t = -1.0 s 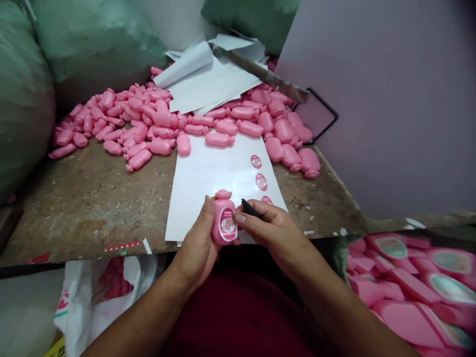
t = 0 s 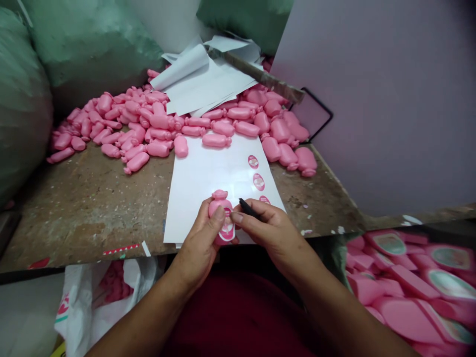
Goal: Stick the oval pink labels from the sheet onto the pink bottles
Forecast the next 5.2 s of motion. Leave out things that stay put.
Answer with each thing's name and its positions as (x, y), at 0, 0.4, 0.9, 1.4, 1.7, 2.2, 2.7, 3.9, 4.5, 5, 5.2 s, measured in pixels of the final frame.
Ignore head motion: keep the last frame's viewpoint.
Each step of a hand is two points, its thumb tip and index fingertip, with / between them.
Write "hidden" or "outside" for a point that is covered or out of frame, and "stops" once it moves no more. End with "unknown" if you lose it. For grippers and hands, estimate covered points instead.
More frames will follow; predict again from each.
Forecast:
pink bottle: (221, 217) (223, 215) (227, 222) (217, 219) (169, 223) (197, 211) (197, 212) (204, 219) stops
oval pink label: (226, 226) (226, 220) (228, 228) (219, 221) (170, 225) (198, 211) (199, 212) (207, 215) stops
black pen-like tool: (249, 209) (263, 210) (259, 201) (237, 211) (231, 203) (215, 232) (210, 233) (227, 229) (240, 222) (222, 251) hidden
left hand: (223, 202)/(229, 197) (234, 215)/(230, 196) (246, 254)/(237, 201) (213, 202)/(226, 204) (169, 207)/(180, 202) (184, 194)/(200, 193) (186, 195)/(201, 195) (196, 199)/(208, 194) stops
right hand: (228, 214)/(234, 224) (238, 210)/(243, 214) (233, 208)/(239, 209) (214, 240)/(217, 204) (221, 213)/(219, 206) (214, 229)/(205, 226) (214, 229)/(202, 225) (216, 227)/(209, 230) (220, 221)/(212, 225) (223, 230)/(208, 243) (221, 229)/(208, 246)

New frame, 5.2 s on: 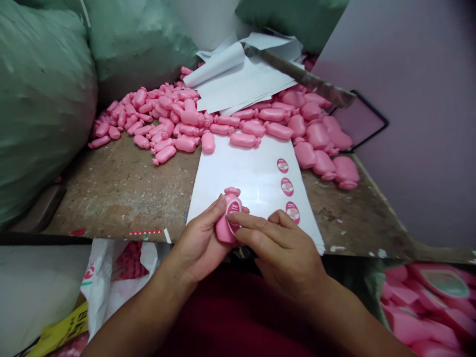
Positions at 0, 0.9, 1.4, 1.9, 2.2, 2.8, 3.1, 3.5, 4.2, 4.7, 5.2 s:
oval pink label: (234, 214) (229, 210) (228, 213) (226, 217) (233, 226) hidden hidden hidden hidden hidden hidden
black pen-like tool: hidden hidden (287, 223) (275, 214) (263, 202) (280, 195) (299, 202) (275, 210) (280, 202) (323, 221) (326, 225)
pink bottle: (165, 155) (165, 155) (165, 155) (165, 155) (165, 155) (165, 155) (166, 151) (155, 164) (104, 258) (186, 224) (233, 225)
left hand: (225, 196)/(237, 194) (219, 193)/(231, 190) (227, 203)/(227, 192) (248, 238)/(227, 191) (258, 238)/(244, 200) (144, 199)/(147, 190) (168, 160)/(170, 151) (155, 173)/(156, 162) (111, 257)/(106, 238) (200, 223)/(192, 207) unknown
right hand: (251, 228)/(235, 242) (243, 239)/(232, 249) (259, 220)/(255, 222) (245, 216)/(249, 208) (236, 205)/(241, 204) (260, 194)/(260, 192) (286, 202)/(280, 202) (270, 210)/(264, 205) (278, 204)/(273, 204) (327, 223)/(310, 215) (318, 225)/(304, 218)

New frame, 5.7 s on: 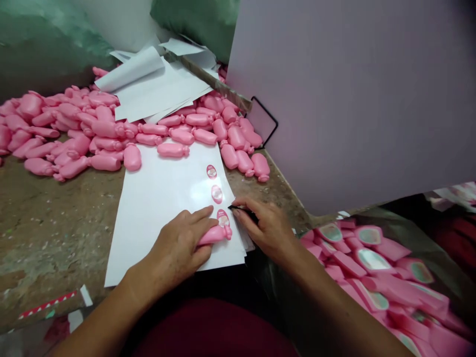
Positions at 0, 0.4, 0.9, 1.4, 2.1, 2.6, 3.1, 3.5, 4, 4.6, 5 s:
black pen-like tool: (245, 211) (243, 212) (240, 214) (238, 215) (242, 212) (236, 213) (239, 214) (238, 216) (281, 226) (223, 246) (218, 248)
pink bottle: (213, 235) (214, 236) (217, 235) (217, 236) (209, 228) (215, 238) (205, 224) (186, 204) (189, 207) (185, 259) (185, 264)
oval pink label: (223, 218) (223, 218) (223, 218) (223, 218) (223, 218) (223, 218) (223, 218) (221, 222) (244, 229) (190, 274) (186, 279)
left hand: (203, 242)/(217, 228) (204, 244)/(222, 221) (204, 243)/(225, 221) (205, 243)/(224, 219) (209, 238)/(222, 223) (203, 246)/(223, 225) (209, 233)/(217, 216) (200, 195)/(201, 196) (197, 195)/(198, 191) (175, 227)/(195, 224) (167, 231)/(195, 227)
right hand: (235, 210)/(230, 208) (236, 209)/(230, 210) (232, 211)/(228, 213) (233, 212)/(228, 215) (233, 210)/(229, 211) (229, 210)/(226, 211) (231, 211)/(226, 212) (226, 218)/(222, 206) (244, 230)/(246, 224) (202, 250)/(206, 217) (195, 256)/(205, 220)

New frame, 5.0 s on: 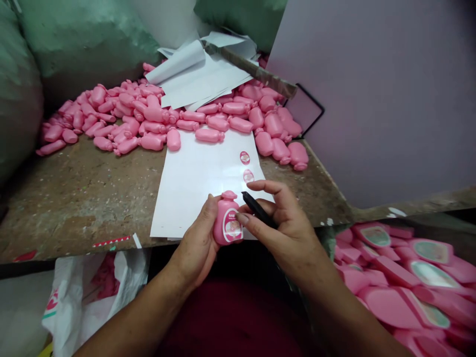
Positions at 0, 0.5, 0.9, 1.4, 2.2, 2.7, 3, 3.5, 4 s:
black pen-like tool: (259, 210) (257, 208) (257, 206) (257, 205) (257, 204) (256, 204) (255, 205) (274, 204) (269, 213)
oval pink label: (232, 226) (233, 222) (236, 223) (234, 222) (233, 222) (231, 221) (234, 224) (225, 216) (228, 224)
left hand: (211, 194)/(234, 196) (215, 192)/(234, 195) (228, 203)/(234, 196) (219, 195)/(231, 195) (216, 195)/(231, 195) (215, 194)/(233, 195) (230, 204)/(233, 196) (241, 217)/(233, 193) (222, 198)/(233, 195)
right hand: (237, 214)/(246, 188) (237, 211)/(245, 188) (237, 209)/(244, 188) (237, 209)/(246, 187) (236, 208)/(246, 189) (235, 209)/(246, 189) (236, 209)/(243, 190) (257, 203)/(266, 208) (249, 214)/(257, 213)

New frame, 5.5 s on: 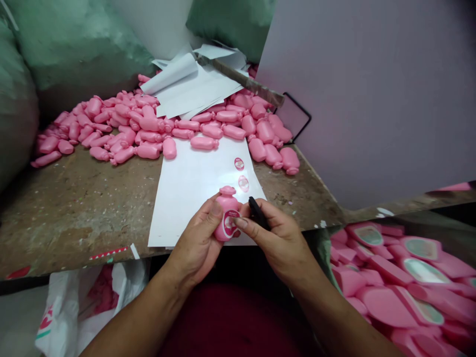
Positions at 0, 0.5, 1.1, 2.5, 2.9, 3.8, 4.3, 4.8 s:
black pen-like tool: (258, 213) (266, 208) (256, 212) (257, 210) (253, 212) (266, 208) (256, 209) (274, 196)
pink bottle: (226, 215) (223, 211) (226, 215) (228, 215) (227, 215) (223, 214) (228, 221) (148, 244)
oval pink label: (232, 223) (237, 222) (233, 225) (234, 220) (232, 221) (225, 218) (228, 227) (144, 251)
left hand: (224, 198)/(233, 193) (216, 195)/(225, 191) (219, 199)/(230, 193) (219, 200)/(231, 192) (224, 200)/(232, 193) (239, 225)/(230, 195) (248, 238)/(237, 208) (158, 251)/(166, 232)
right hand: (233, 218)/(239, 224) (241, 215)/(249, 221) (233, 216)/(249, 203) (233, 213)/(248, 204) (233, 213)/(245, 204) (247, 208)/(247, 207) (228, 219)/(238, 210) (260, 187)/(261, 197)

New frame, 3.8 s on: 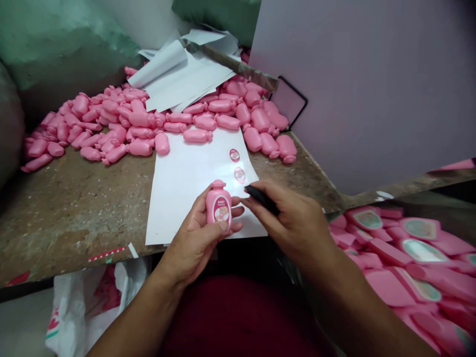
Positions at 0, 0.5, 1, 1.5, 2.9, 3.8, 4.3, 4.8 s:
black pen-like tool: (262, 199) (251, 201) (270, 186) (270, 179) (256, 169) (257, 169) (264, 178) (254, 187)
pink bottle: (219, 208) (224, 215) (143, 244) hidden hidden hidden hidden hidden
oval pink label: (221, 212) (224, 221) (139, 251) hidden hidden hidden hidden hidden
left hand: (235, 219)/(225, 188) (244, 231)/(233, 201) (152, 250)/(161, 230) (135, 240)/(139, 233) (240, 190)/(245, 179) (239, 190)/(244, 181) (233, 196)/(241, 189) (236, 205)/(244, 193)
right hand: (243, 200)/(243, 200) (223, 213)/(233, 203) (255, 178)/(257, 189) (270, 180)/(264, 182) (252, 168)/(249, 170) (252, 167)/(248, 170) (257, 176)/(249, 176) (256, 182)/(250, 188)

